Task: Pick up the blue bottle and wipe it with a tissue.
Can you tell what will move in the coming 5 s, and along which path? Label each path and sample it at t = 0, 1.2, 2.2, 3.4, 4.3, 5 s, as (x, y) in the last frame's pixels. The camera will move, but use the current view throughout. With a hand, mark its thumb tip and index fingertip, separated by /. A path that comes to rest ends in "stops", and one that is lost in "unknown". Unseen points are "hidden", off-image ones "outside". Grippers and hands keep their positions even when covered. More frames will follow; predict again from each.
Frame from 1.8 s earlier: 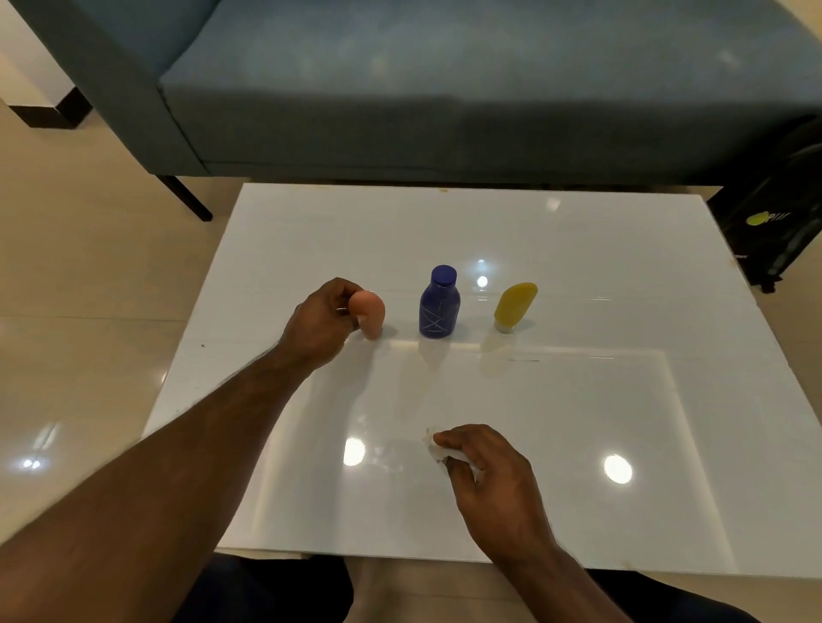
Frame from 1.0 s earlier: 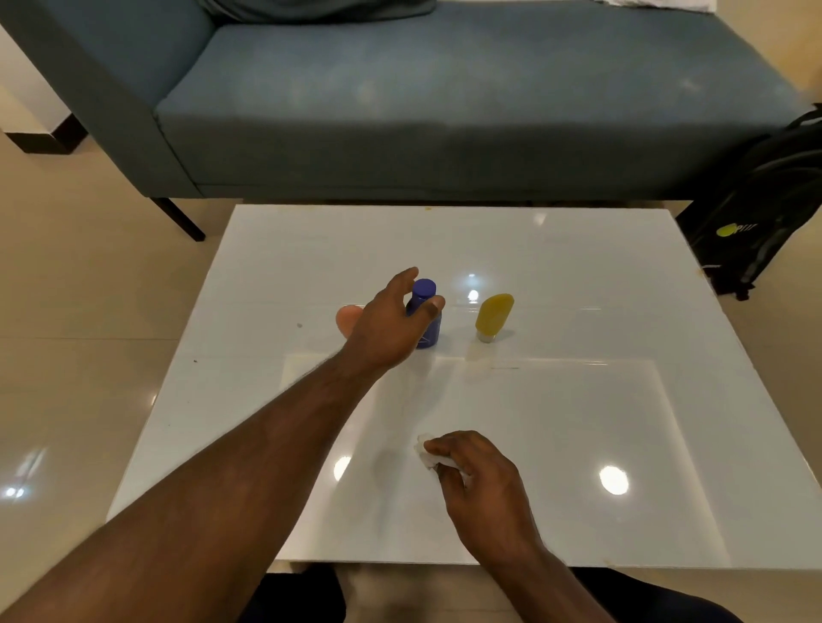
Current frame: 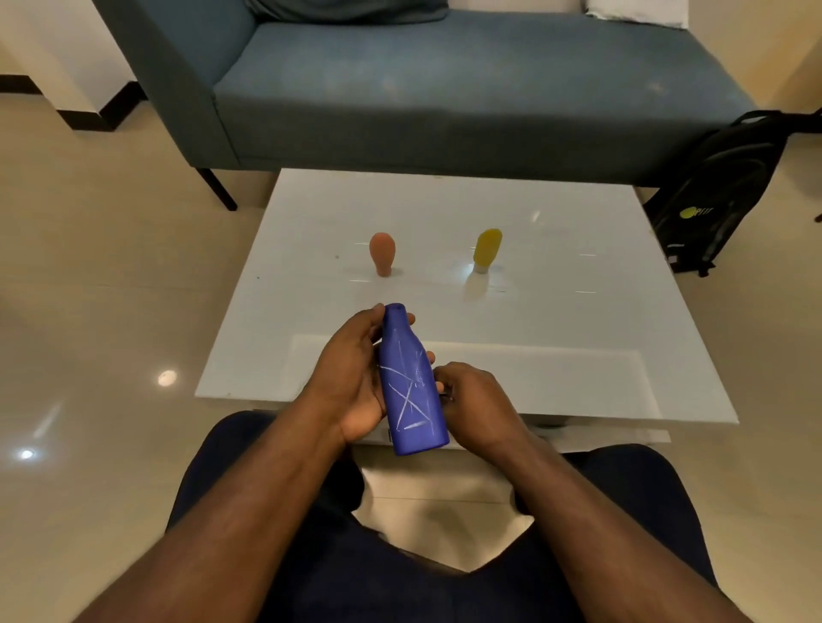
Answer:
blue bottle: (410, 383) (404, 418) (406, 425) (409, 422) (403, 419) (402, 419)
white tissue: hidden (410, 385) (392, 386) (402, 376) (401, 398) (398, 410)
left hand: (390, 314)/(420, 327) (389, 356)/(418, 368) (397, 372)/(420, 390) (399, 371)/(427, 380) (393, 366)/(417, 386) (389, 366)/(419, 371)
right hand: (427, 398)/(424, 385) (431, 390)/(413, 376) (393, 415)/(384, 404) (420, 390)/(403, 377) (415, 403)/(398, 393) (406, 429)/(388, 415)

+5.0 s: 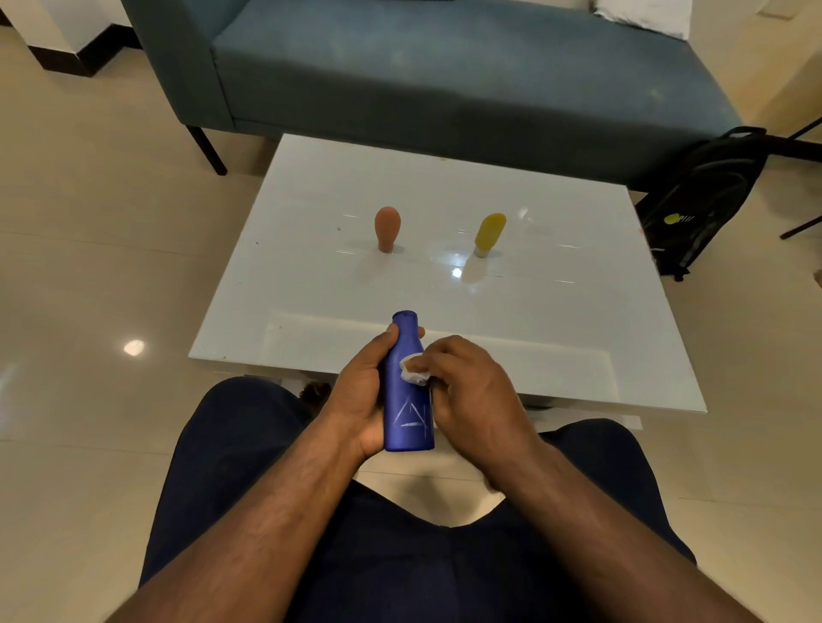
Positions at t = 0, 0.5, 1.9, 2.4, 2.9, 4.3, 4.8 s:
blue bottle: (407, 385) (400, 380) (387, 374) (399, 379) (409, 382) (408, 378) (395, 381)
white tissue: (414, 370) (392, 406) (402, 412) (416, 381) (411, 361) (403, 376) (411, 381)
left hand: (403, 331)/(430, 338) (396, 328)/(423, 335) (374, 323)/(401, 329) (388, 327)/(418, 336) (399, 330)/(429, 342) (401, 332)/(425, 346) (384, 335)/(403, 342)
right hand: (422, 388)/(403, 375) (412, 419)/(388, 409) (432, 427)/(400, 411) (434, 385)/(412, 375) (421, 364)/(403, 361) (413, 393)/(399, 376) (423, 383)/(401, 369)

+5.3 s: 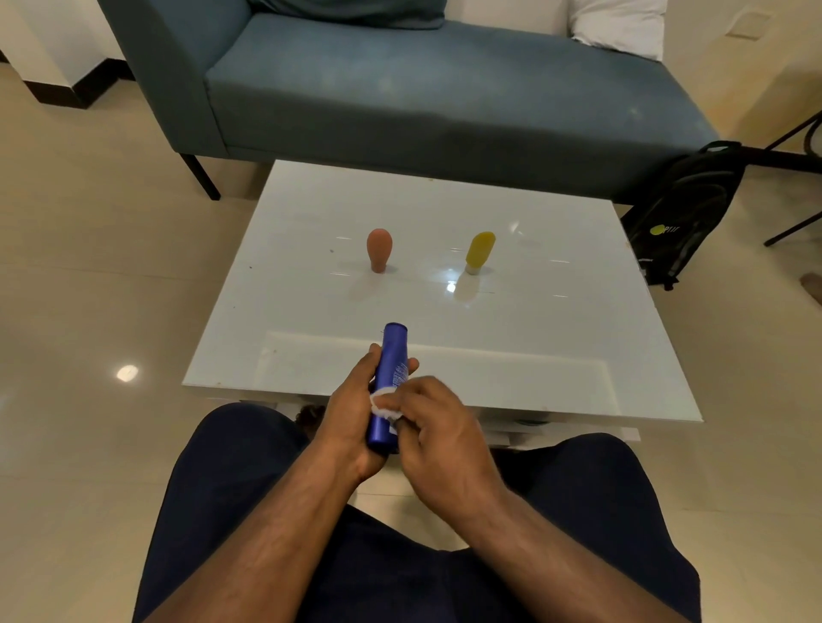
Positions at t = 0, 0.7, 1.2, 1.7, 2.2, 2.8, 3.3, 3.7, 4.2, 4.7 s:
blue bottle: (388, 388) (393, 390) (398, 393) (396, 384) (376, 394) (372, 387) (381, 388) (407, 397) (415, 406) (414, 406)
white tissue: (383, 405) (386, 407) (406, 375) (395, 411) (401, 411) (365, 420) (406, 402) (425, 357) (431, 345) (430, 349)
left hand: (383, 351)/(416, 367) (390, 354)/(421, 375) (394, 353)/(427, 370) (387, 350)/(418, 371) (361, 359)/(388, 371) (358, 368)/(393, 382) (376, 357)/(401, 364) (400, 359)/(423, 370) (411, 362)/(434, 375) (410, 361)/(433, 370)
right hand: (395, 415)/(376, 398) (405, 417)/(386, 397) (417, 389)/(403, 372) (415, 423)/(396, 402) (419, 418)/(398, 399) (381, 437)/(363, 424) (414, 405)/(396, 389) (430, 367)/(418, 359) (440, 353)/(428, 341) (430, 364)/(420, 349)

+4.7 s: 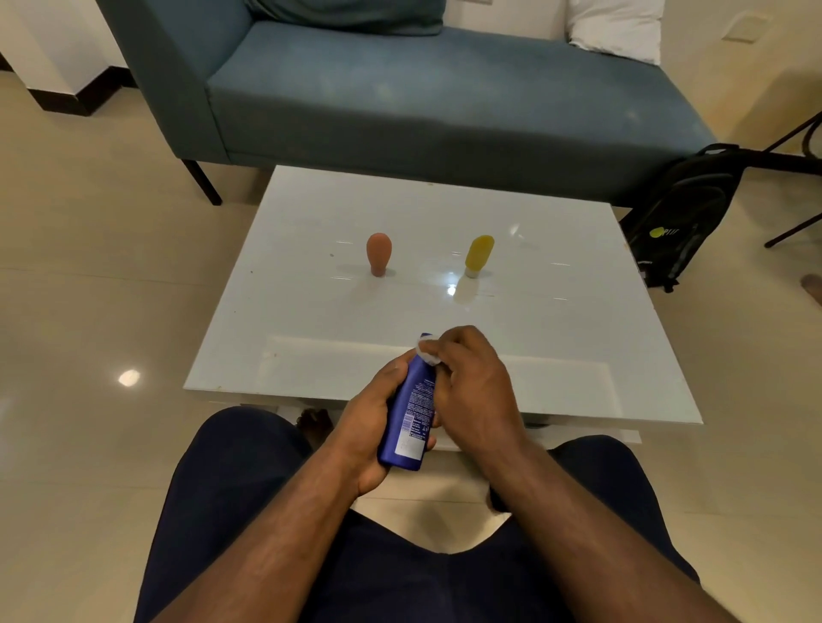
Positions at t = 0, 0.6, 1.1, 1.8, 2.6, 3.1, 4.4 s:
blue bottle: (412, 409) (416, 402) (423, 407) (415, 398) (404, 387) (401, 385) (384, 397)
white tissue: (428, 352) (429, 365) (443, 352) (437, 347) (396, 399) (410, 386) (388, 423)
left hand: (408, 363)/(431, 373) (431, 381)/(432, 364) (445, 396)/(431, 363) (399, 357)/(429, 352) (377, 349)/(417, 352) (390, 354)/(423, 368) (386, 360)/(400, 388)
right hand: (428, 367)/(418, 352) (445, 373)/(428, 354) (450, 355)/(436, 349) (441, 355)/(432, 344) (408, 408)/(396, 392) (416, 393)/(404, 382) (394, 443)/(386, 423)

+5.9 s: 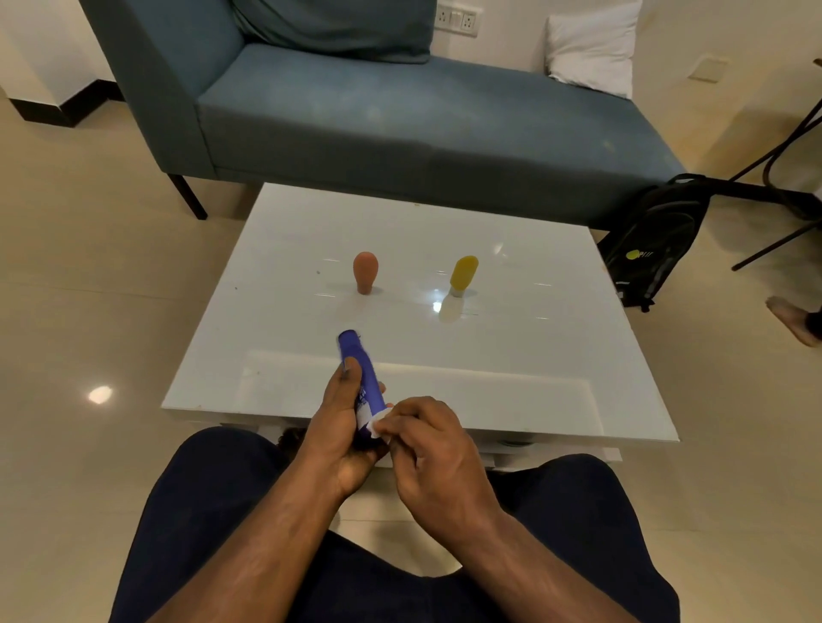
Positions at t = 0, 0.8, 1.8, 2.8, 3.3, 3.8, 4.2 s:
blue bottle: (363, 383) (394, 400) (397, 406) (403, 404) (402, 390) stops
white tissue: (379, 421) (399, 398) (403, 389) (420, 385) (424, 381) (419, 386) (430, 376)
left hand: (358, 362)/(374, 374) (392, 382)/(403, 372) (383, 377)/(407, 363) (425, 403)/(403, 364) (418, 412)/(413, 371) stops
right hand: (390, 439)/(376, 419) (405, 410)/(397, 400) (406, 407)/(400, 389) (433, 392)/(416, 383) (448, 391)/(427, 373) (444, 417)/(424, 389) (447, 405)/(425, 384)

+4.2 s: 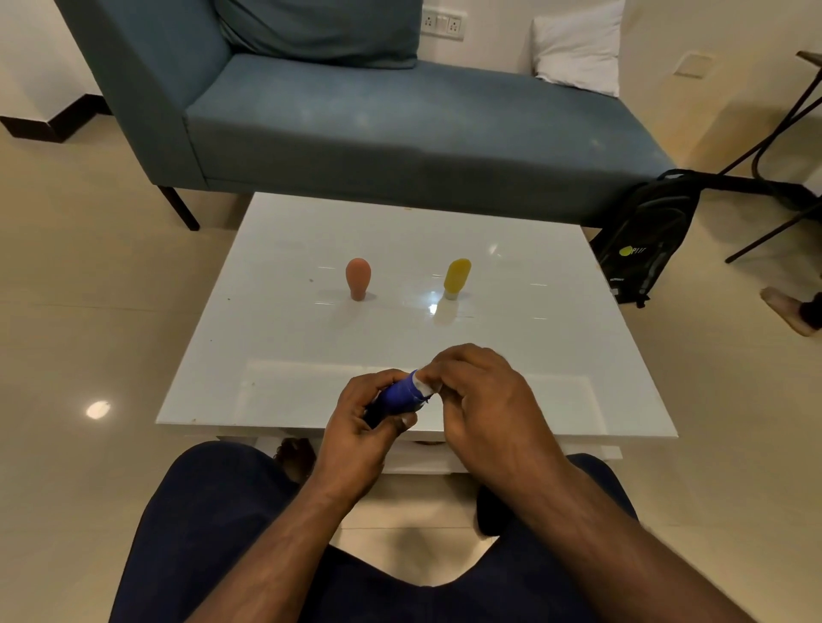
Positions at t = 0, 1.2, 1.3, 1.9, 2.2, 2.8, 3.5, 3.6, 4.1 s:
blue bottle: (396, 398) (386, 406) (387, 407) (383, 416) (384, 416) (368, 419) (375, 418) (382, 425) (379, 414)
white tissue: (423, 383) (408, 391) (408, 385) (389, 397) (391, 400) (378, 428) (364, 422) (383, 386) (387, 412)
left hand: (410, 421)/(404, 378) (372, 383)/(396, 398) (371, 389)/(394, 402) (373, 396)/(401, 410) (376, 397)/(399, 409) (372, 387)/(383, 398) (373, 389)/(403, 401) (377, 391)/(403, 406) (385, 386)/(398, 397)
right hand: (441, 411)/(418, 392) (428, 395)/(409, 387) (424, 392)/(408, 381) (406, 424)/(389, 403) (413, 417)/(396, 400) (403, 433)/(384, 427) (380, 431)/(363, 417) (389, 400)/(378, 383) (396, 427)/(383, 410)

